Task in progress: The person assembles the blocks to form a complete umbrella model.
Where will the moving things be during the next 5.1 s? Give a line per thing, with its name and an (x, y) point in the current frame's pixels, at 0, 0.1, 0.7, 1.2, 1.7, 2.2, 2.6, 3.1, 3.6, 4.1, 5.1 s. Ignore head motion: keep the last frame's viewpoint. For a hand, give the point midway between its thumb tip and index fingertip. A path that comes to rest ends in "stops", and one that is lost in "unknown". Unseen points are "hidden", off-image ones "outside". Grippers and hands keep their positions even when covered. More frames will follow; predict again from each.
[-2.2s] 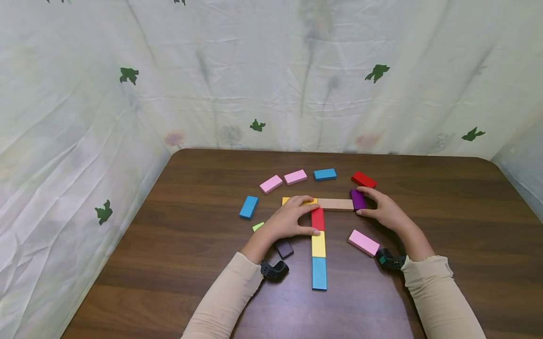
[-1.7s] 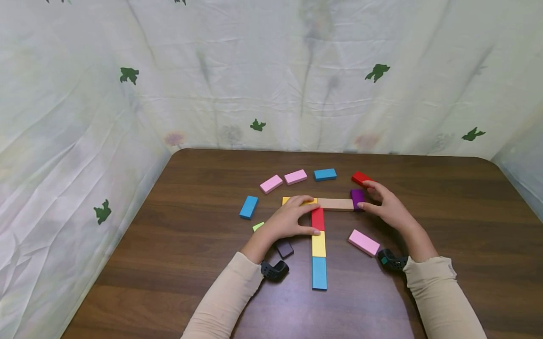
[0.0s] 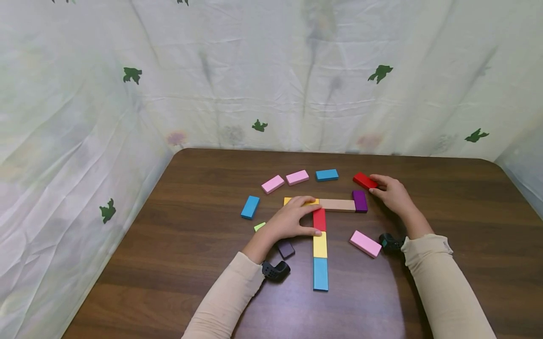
red block: (366, 181) (365, 181) (359, 178) (353, 179) (350, 180) (349, 179) (349, 180) (350, 180) (350, 180) (349, 180) (343, 179)
right hand: (362, 183) (362, 183) (356, 180) (350, 180) (347, 180) (347, 180) (347, 180) (347, 181) (348, 181) (347, 181) (333, 171)

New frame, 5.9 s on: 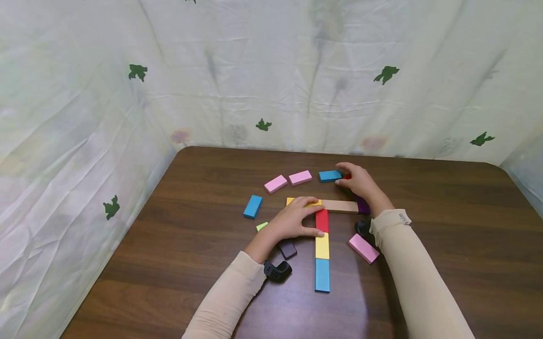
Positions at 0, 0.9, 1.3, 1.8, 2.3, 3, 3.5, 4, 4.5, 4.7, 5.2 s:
right hand: (328, 173) (325, 172) (326, 171) (329, 170) (331, 170) (331, 170) (332, 158) (340, 161) (345, 173) (346, 179) (348, 192)

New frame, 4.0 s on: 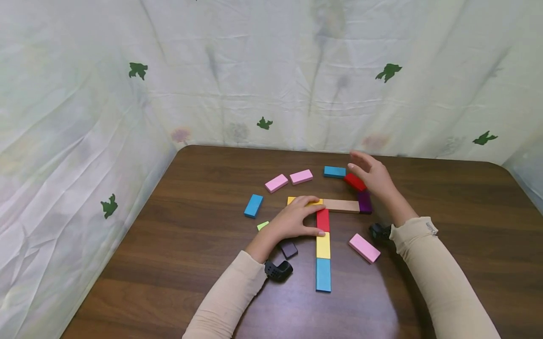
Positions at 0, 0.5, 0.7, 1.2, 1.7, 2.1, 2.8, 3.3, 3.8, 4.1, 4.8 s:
right hand: (341, 160) (347, 173) (348, 179) (349, 192) unknown

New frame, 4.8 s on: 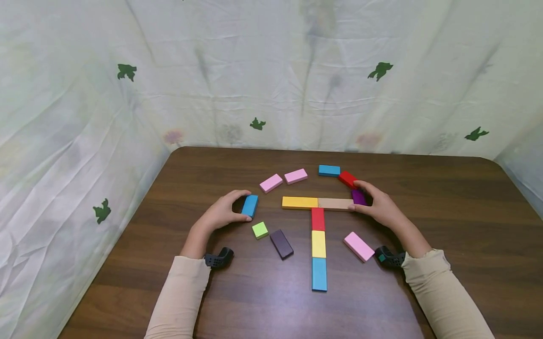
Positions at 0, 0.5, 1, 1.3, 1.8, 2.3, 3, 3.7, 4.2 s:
blue block: (249, 207) (260, 202) (268, 200) (272, 200) (275, 199) stops
left hand: (244, 205) (255, 200) (262, 199) (267, 199) (269, 197) (270, 196) (271, 196) (264, 182) (260, 179)

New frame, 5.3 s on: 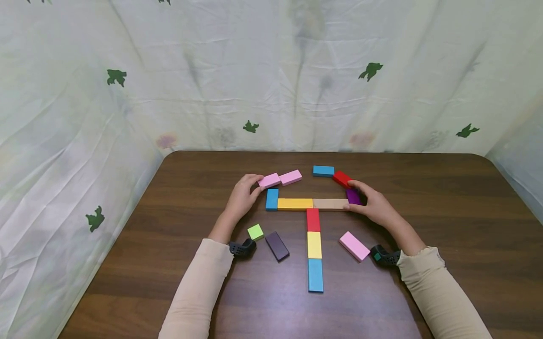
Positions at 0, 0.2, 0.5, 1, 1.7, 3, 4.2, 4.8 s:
pink block: (269, 181) (271, 182) (272, 181) (276, 180) (277, 179) (279, 179) stops
left hand: (256, 182) (258, 183) (259, 182) (263, 180) (265, 179) (266, 183) (281, 172) (284, 176)

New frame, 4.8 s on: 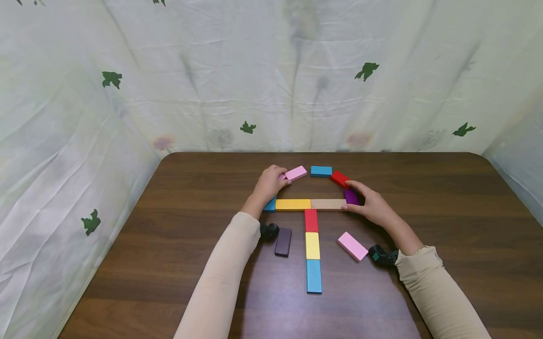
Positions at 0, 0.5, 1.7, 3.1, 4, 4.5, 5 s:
left hand: (281, 176) (283, 176) (284, 172) (267, 171) (273, 216) (278, 241) (276, 242)

